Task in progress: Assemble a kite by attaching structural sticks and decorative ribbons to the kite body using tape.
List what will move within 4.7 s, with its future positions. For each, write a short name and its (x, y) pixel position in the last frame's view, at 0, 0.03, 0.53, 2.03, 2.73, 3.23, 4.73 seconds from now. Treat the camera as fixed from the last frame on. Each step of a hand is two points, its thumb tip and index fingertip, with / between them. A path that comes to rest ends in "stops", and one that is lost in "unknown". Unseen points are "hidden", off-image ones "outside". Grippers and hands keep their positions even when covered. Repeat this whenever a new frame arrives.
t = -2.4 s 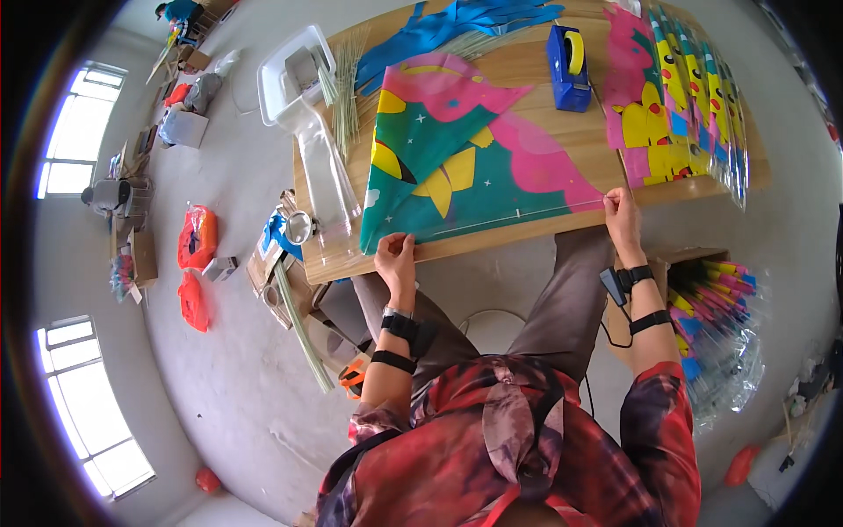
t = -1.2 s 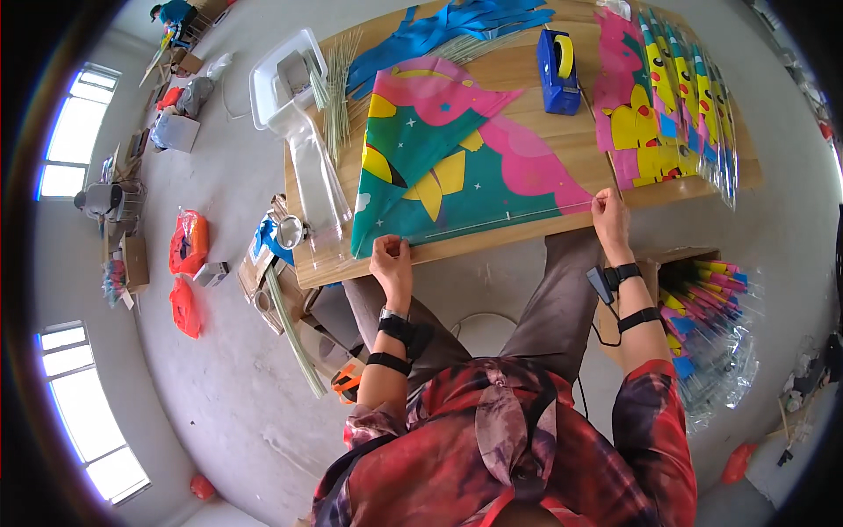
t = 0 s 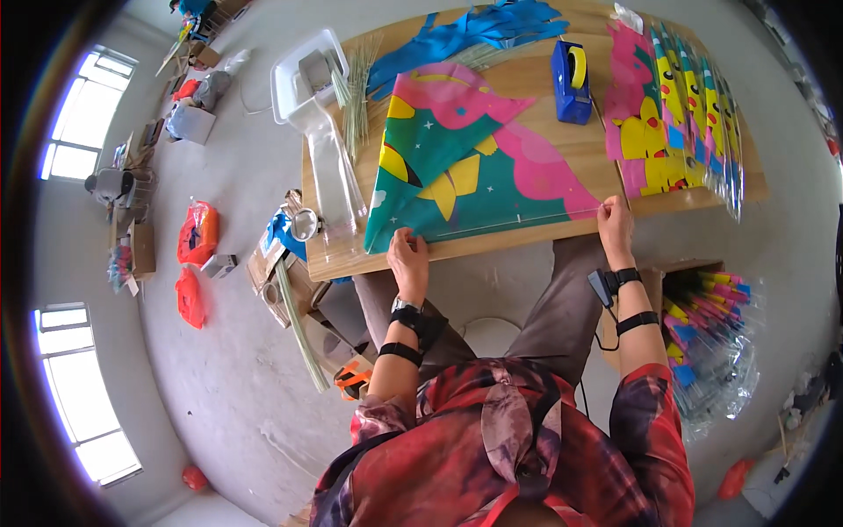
left hand: (419, 238)/(411, 231) (419, 238)/(411, 231) (416, 238)/(409, 230) (457, 266)/(451, 229) (452, 266)/(449, 231) (508, 258)/(514, 226) (439, 267)/(439, 237)
right hand: (602, 206)/(608, 205) (602, 206)/(608, 205) (601, 205)/(606, 204) (614, 210)/(621, 203) (597, 228)/(613, 202) (531, 248)/(524, 225) (611, 224)/(612, 210)

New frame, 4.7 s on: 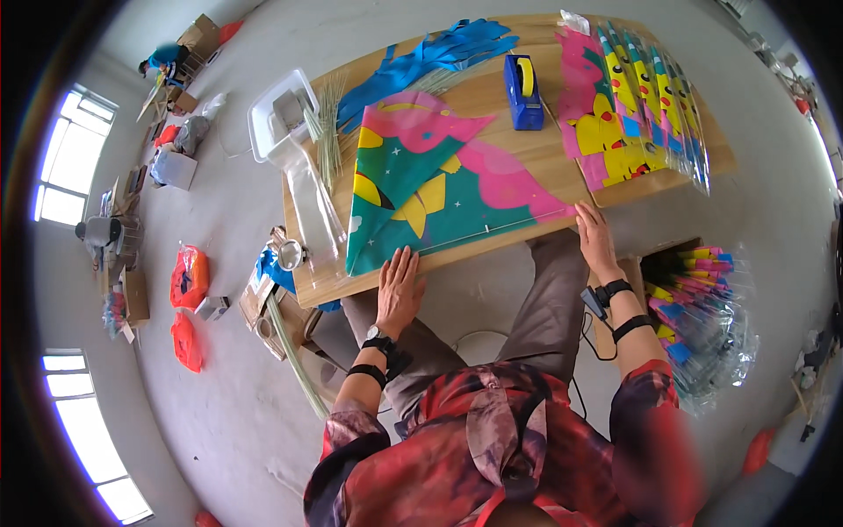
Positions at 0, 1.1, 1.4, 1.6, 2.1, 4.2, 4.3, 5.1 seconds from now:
left hand: (420, 282)/(416, 254) (416, 286)/(415, 255) (417, 286)/(416, 255) (417, 286)/(416, 256) (418, 286)/(415, 255) (464, 247)/(455, 218) stops
right hand: (579, 218)/(578, 206) (578, 224)/(570, 208) (582, 223)/(577, 207) (573, 226)/(566, 207) (575, 223)/(571, 205) (548, 114)/(551, 112) (547, 111)/(550, 110) (544, 106)/(547, 114)

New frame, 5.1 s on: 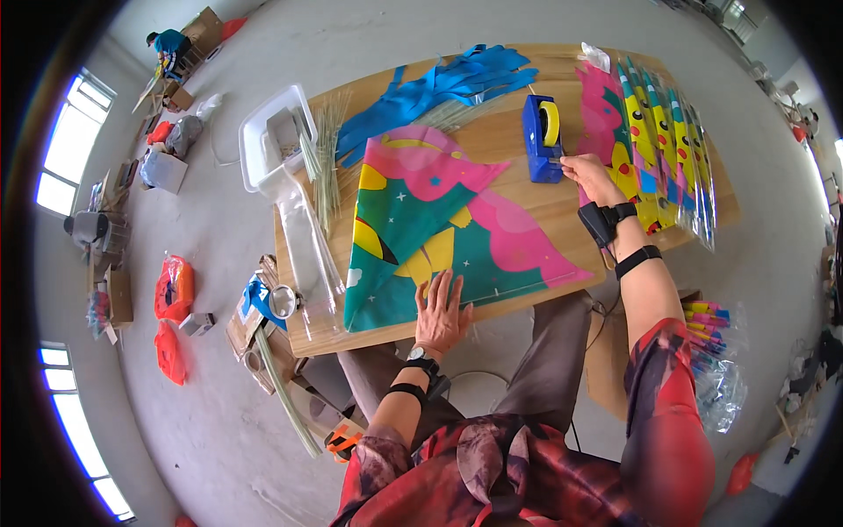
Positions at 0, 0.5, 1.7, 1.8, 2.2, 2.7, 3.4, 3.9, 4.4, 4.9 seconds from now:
piece of clear tape: (555, 161) (553, 167) (508, 287) (506, 288) (504, 287) (503, 286) (503, 287) (503, 287) (502, 287) hidden
left hand: (467, 307)/(458, 278) (466, 305)/(457, 278) (495, 325)/(493, 297) (495, 325)/(493, 298) (495, 325)/(493, 297) (498, 325)/(496, 297) (503, 324)/(503, 298) (503, 324)/(504, 296) (506, 324)/(506, 295) (488, 325)/(490, 298)
right hand: (560, 155)/(562, 164) (554, 168)/(555, 180) (518, 276)/(509, 288) (516, 276)/(508, 290) (514, 276)/(506, 290) (514, 276)/(505, 290) (508, 283)/(510, 282) (500, 283)/(511, 276) (496, 279)/(511, 275) (515, 277)/(518, 272)

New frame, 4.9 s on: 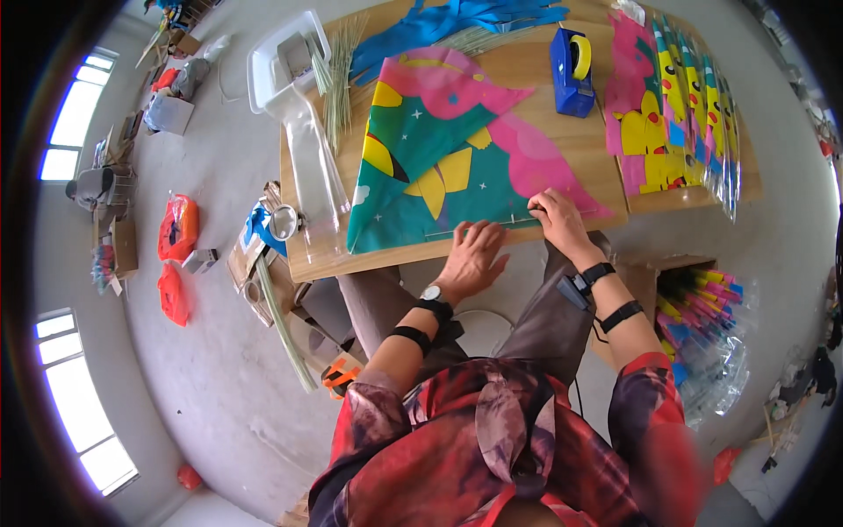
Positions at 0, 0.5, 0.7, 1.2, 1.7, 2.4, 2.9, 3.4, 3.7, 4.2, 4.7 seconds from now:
piece of clear tape: hidden hidden (582, 94) (586, 98) (587, 105) (524, 205) (507, 221) (506, 221) (505, 221) hidden hidden
left hand: (500, 257)/(505, 227) (470, 234)/(462, 204) stops
right hand: (533, 208)/(537, 203) (601, 95)/(604, 92) (586, 89)/(586, 95) (593, 94)/(592, 99) (581, 105)/(579, 113) (538, 194)/(527, 204) (520, 210)/(508, 224) (519, 210)/(508, 224) (519, 212)/(507, 224) (515, 211)/(518, 204) (503, 213)/(520, 205)

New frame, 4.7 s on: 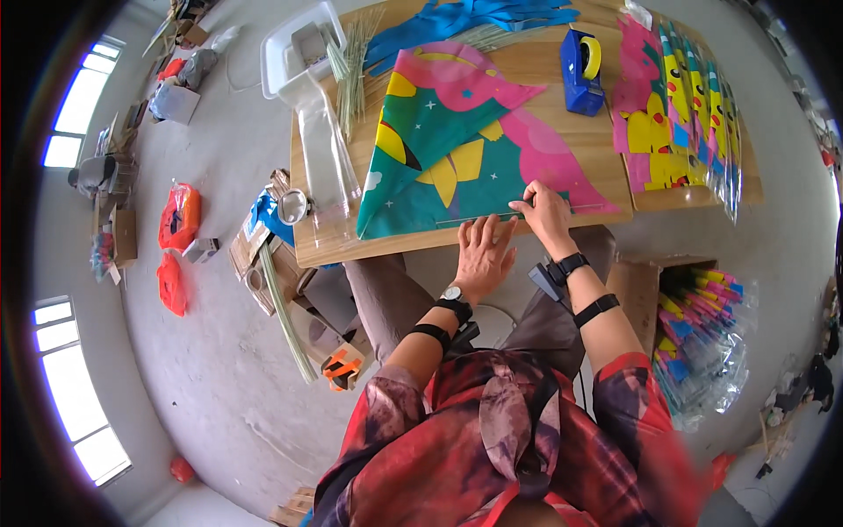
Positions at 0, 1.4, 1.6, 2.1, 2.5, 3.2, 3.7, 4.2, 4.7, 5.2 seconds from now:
teal and pink Pikachu kite: (472, 152) (472, 152) (472, 152) (472, 152) (475, 148) (556, 137) (491, 139) (501, 143) (504, 128) (452, 143)
left hand: (511, 250)/(514, 219) (482, 219)/(505, 197) (490, 224)/(510, 201) (448, 191)/(456, 176) (405, 180)/(418, 163) (299, 183)/(314, 154) (337, 82)/(329, 81) (385, 122)/(383, 105) (497, 217)/(503, 186) (476, 215)/(474, 182)
right hand: (511, 204)/(528, 197) (533, 232)/(538, 205) (524, 237)/(526, 207) (534, 234)/(541, 204) (541, 230)/(544, 215) (752, 212)/(750, 206) (684, 58)/(693, 66) (639, 63)/(641, 64) (625, 49)/(621, 41) (513, 142)/(515, 148)

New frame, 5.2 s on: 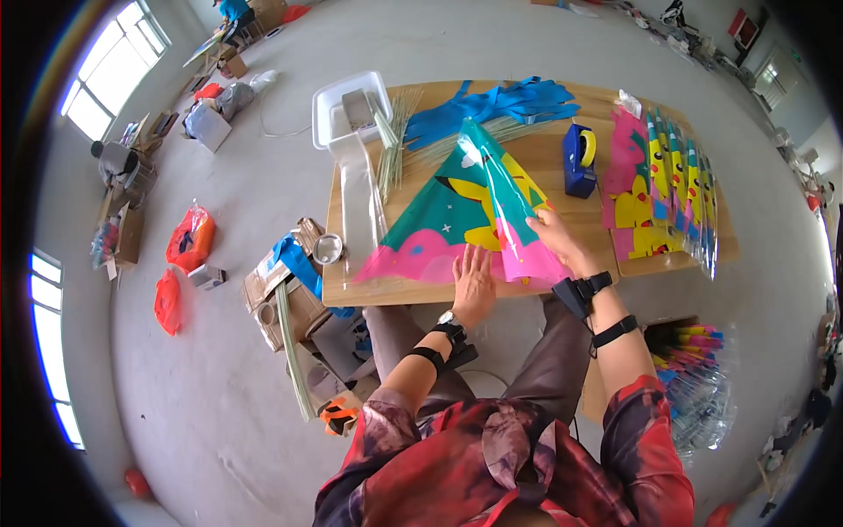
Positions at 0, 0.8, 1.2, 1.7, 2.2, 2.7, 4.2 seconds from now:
teal and pink Pikachu kite: (474, 217) (492, 218) stops
blue ribbon strip: hidden hidden hidden hidden hidden (465, 112) (502, 324)
left hand: (489, 279)/(489, 251) (520, 288)/(520, 262) (364, 269)/(346, 252) (370, 234)/(366, 230) (449, 143)/(448, 139) (481, 125)/(473, 118) (488, 351)/(494, 352)
right hand: (525, 219)/(526, 224) (569, 222)/(574, 221) (546, 244)/(550, 227) (544, 249)/(549, 232) (541, 256)/(547, 236) (539, 259)/(545, 237) (527, 278)/(498, 277)

